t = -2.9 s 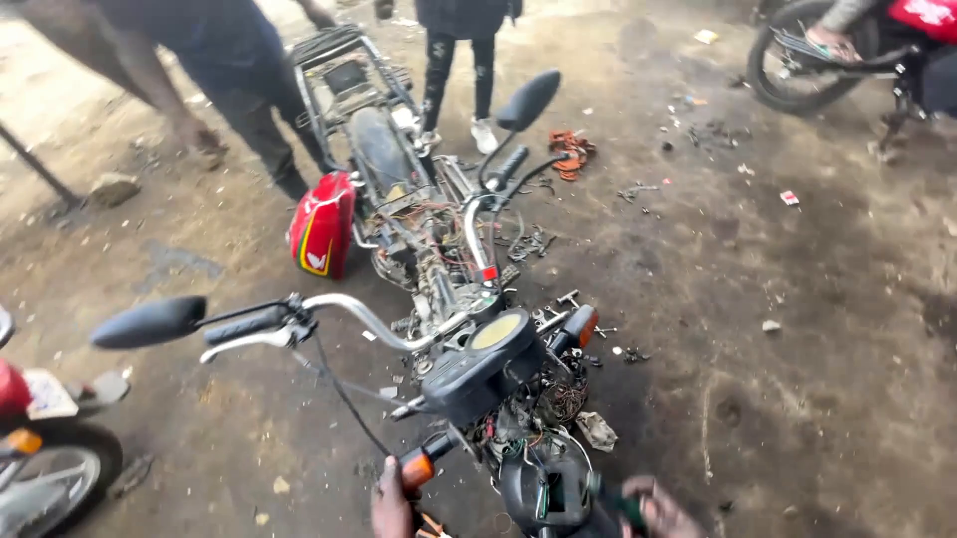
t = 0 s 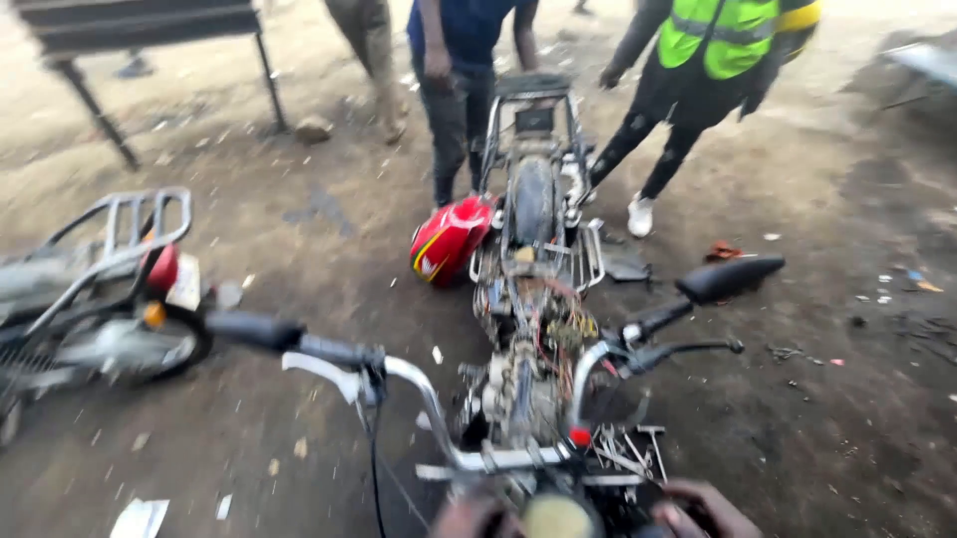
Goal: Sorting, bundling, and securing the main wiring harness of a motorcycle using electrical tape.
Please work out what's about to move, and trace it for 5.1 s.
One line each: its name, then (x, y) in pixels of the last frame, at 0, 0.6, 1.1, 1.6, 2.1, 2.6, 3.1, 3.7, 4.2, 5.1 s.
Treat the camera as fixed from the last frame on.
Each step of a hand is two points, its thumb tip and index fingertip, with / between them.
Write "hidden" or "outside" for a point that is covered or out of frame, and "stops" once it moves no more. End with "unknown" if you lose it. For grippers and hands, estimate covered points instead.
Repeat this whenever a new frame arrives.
left hand: (509, 507)/(496, 491) outside outside outside outside outside outside outside outside unknown
right hand: (669, 504)/(663, 480) outside outside outside outside outside outside outside outside (671, 434)/(674, 418)

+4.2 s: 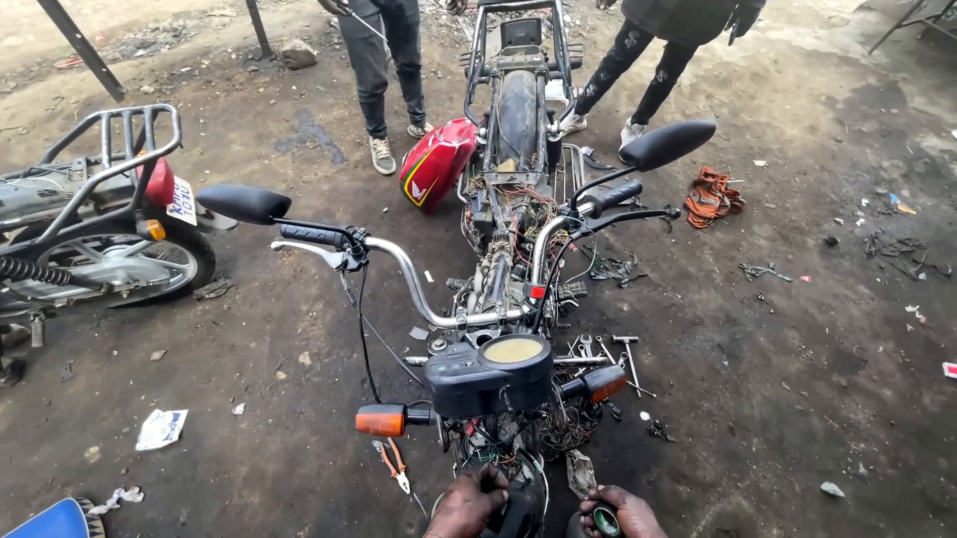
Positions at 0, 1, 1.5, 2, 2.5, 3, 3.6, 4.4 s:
black headlight housing with wires: (513, 496) (515, 485) (516, 480) (503, 489) (512, 468) (509, 494) stops
black handlebar switch unit: hidden hidden (551, 342) (610, 343) (597, 375) stops
right hand: (598, 481)/(591, 493) (634, 352)/(639, 340) (551, 348)/(547, 333) (601, 331)/(603, 316) (612, 367)/(598, 372) (601, 355)/(604, 350) stops

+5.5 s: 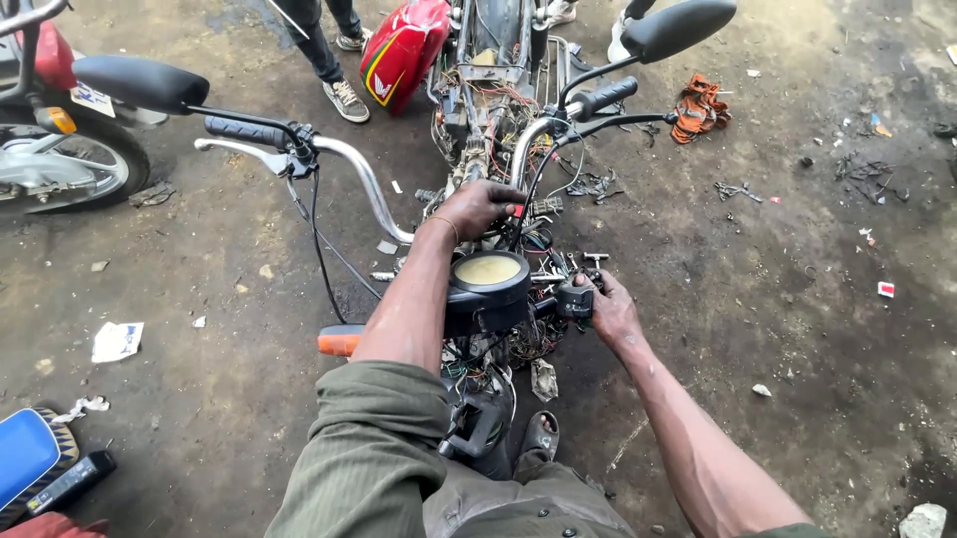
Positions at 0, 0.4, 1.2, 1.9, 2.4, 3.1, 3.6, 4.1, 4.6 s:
roll of black electrical tape with green core: hidden hidden hidden (650, 418) (644, 480) hidden hidden hidden hidden
black headlight housing with wires: (478, 418) (478, 418) (478, 418) (478, 418) (471, 409) (459, 407) (454, 413) (454, 407) (461, 412)
black handlebar switch unit: (574, 302) (573, 301) (558, 303) (549, 312) stops
left hand: (517, 213)/(532, 205) (521, 218)/(532, 205) (523, 210)/(527, 201) (490, 251)/(492, 243) (457, 434)/(455, 442) (464, 435)/(468, 438) (476, 444)/(465, 443) (474, 441)/(473, 420) (484, 421)/(484, 430)
right hand: (578, 275)/(578, 276) (578, 275)/(577, 278) (574, 287)/(582, 268) (664, 387)/(654, 383) (648, 463)/(638, 450) (467, 424)/(463, 397) (480, 440)/(483, 442) (486, 415)/(492, 418) (489, 436)/(494, 442)

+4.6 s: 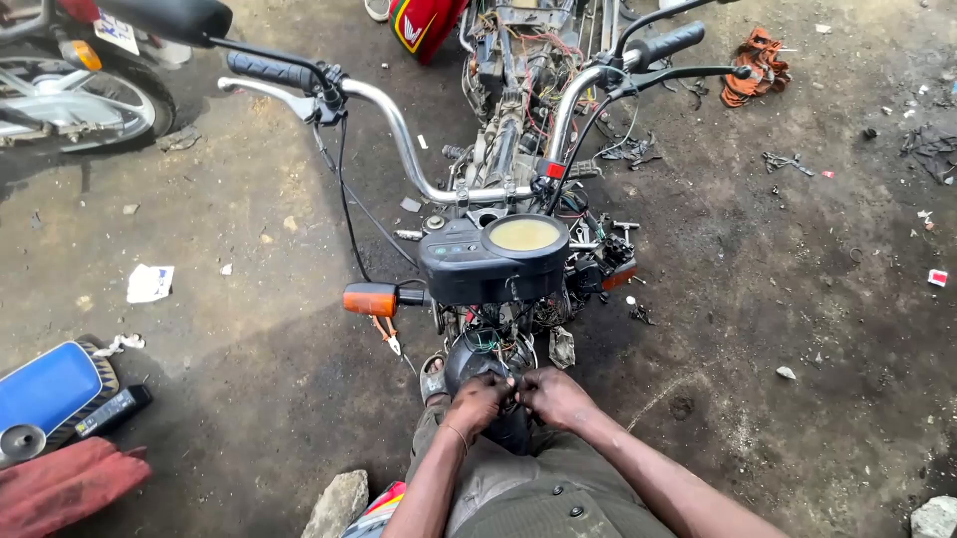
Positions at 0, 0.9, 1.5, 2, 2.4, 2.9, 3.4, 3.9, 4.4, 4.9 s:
roll of black electrical tape with green core: hidden (632, 395) (591, 389) (558, 388) (539, 386) (540, 386) (534, 379) hidden hidden hidden
left hand: (511, 384)/(510, 393) (512, 378)/(517, 400) (500, 375)/(500, 391) (502, 386)/(517, 387) (515, 383)/(515, 383) (516, 386)/(512, 387) (513, 377)/(505, 376) (511, 384)/(508, 389) (508, 372)/(504, 378) (483, 387)/(480, 363)
right hand: (515, 399)/(520, 405) (631, 339)/(631, 342) (597, 359)/(574, 367) (557, 366)/(543, 346) (535, 366)/(533, 340) (535, 369)/(530, 339) (527, 381)/(525, 347) (553, 370)/(550, 343) (524, 379)/(530, 393) (527, 375)/(525, 382)

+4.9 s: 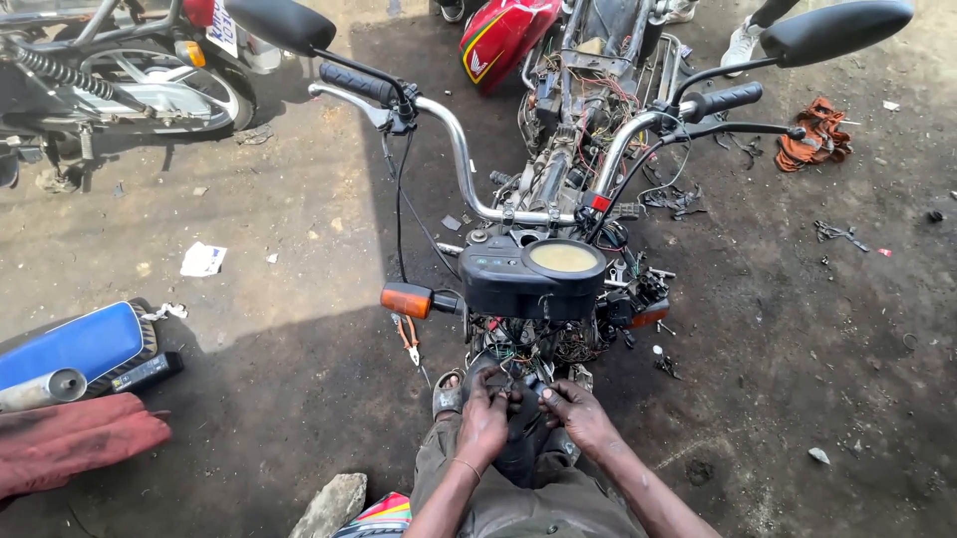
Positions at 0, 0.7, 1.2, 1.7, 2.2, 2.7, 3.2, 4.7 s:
roll of black electrical tape with green core: hidden (523, 401) (522, 404) (502, 378) (506, 387) (527, 406) (521, 386) hidden
left hand: (500, 395)/(500, 372) (506, 391)/(507, 390) (500, 396)/(502, 394) (508, 397)/(508, 409) (505, 398)/(503, 406) (506, 395)/(502, 389) (518, 408)/(512, 401) (528, 405)/(526, 408)
right hand: (544, 393)/(541, 400) (521, 397)/(517, 395) (518, 397)/(530, 397) (500, 376)/(515, 382) (499, 373)/(498, 389) (531, 393)/(531, 394) (539, 396)/(536, 385) (519, 368)/(513, 378)

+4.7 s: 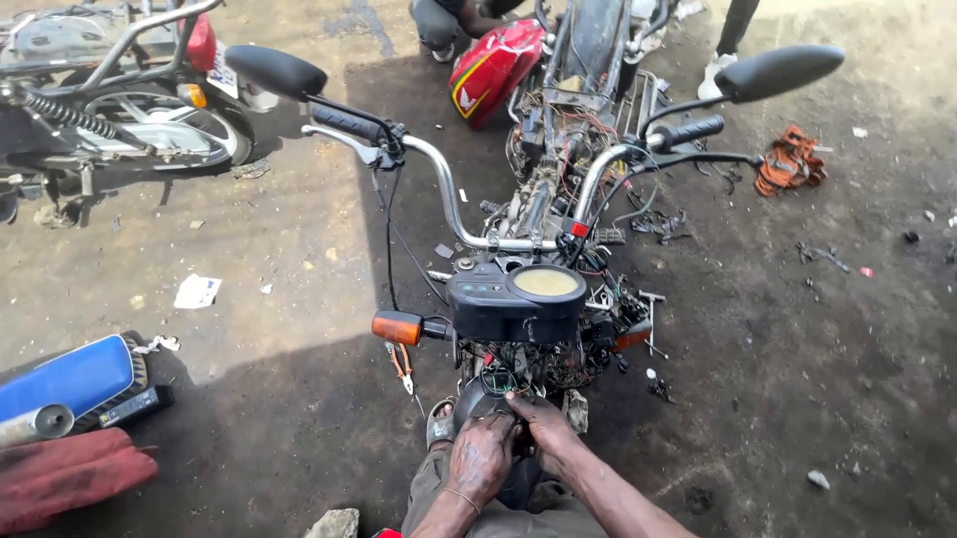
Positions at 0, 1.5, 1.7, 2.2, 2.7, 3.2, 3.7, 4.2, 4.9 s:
roll of black electrical tape with green core: hidden hidden hidden hidden hidden (618, 451) (655, 472) (689, 491) (655, 476)
black headlight housing with wires: (492, 408) (489, 418) (492, 411) (491, 408) (490, 409) (488, 408) (505, 413) (511, 417) (502, 425)
left hand: (515, 430)/(513, 433) (526, 407)/(524, 413) (531, 403)/(536, 409) (533, 412)/(542, 414) (540, 398)/(538, 400) (540, 415)/(524, 416) (523, 401)/(533, 416) (526, 422)/(511, 400) (576, 528)/(573, 518)
right hand: (504, 393)/(499, 403) (525, 429)/(530, 426) (531, 428)/(541, 429) (532, 434)/(539, 422) (503, 442)/(500, 440) (602, 433)/(594, 439) (655, 466)/(652, 474) (683, 452)/(685, 463) (639, 440)/(630, 452)

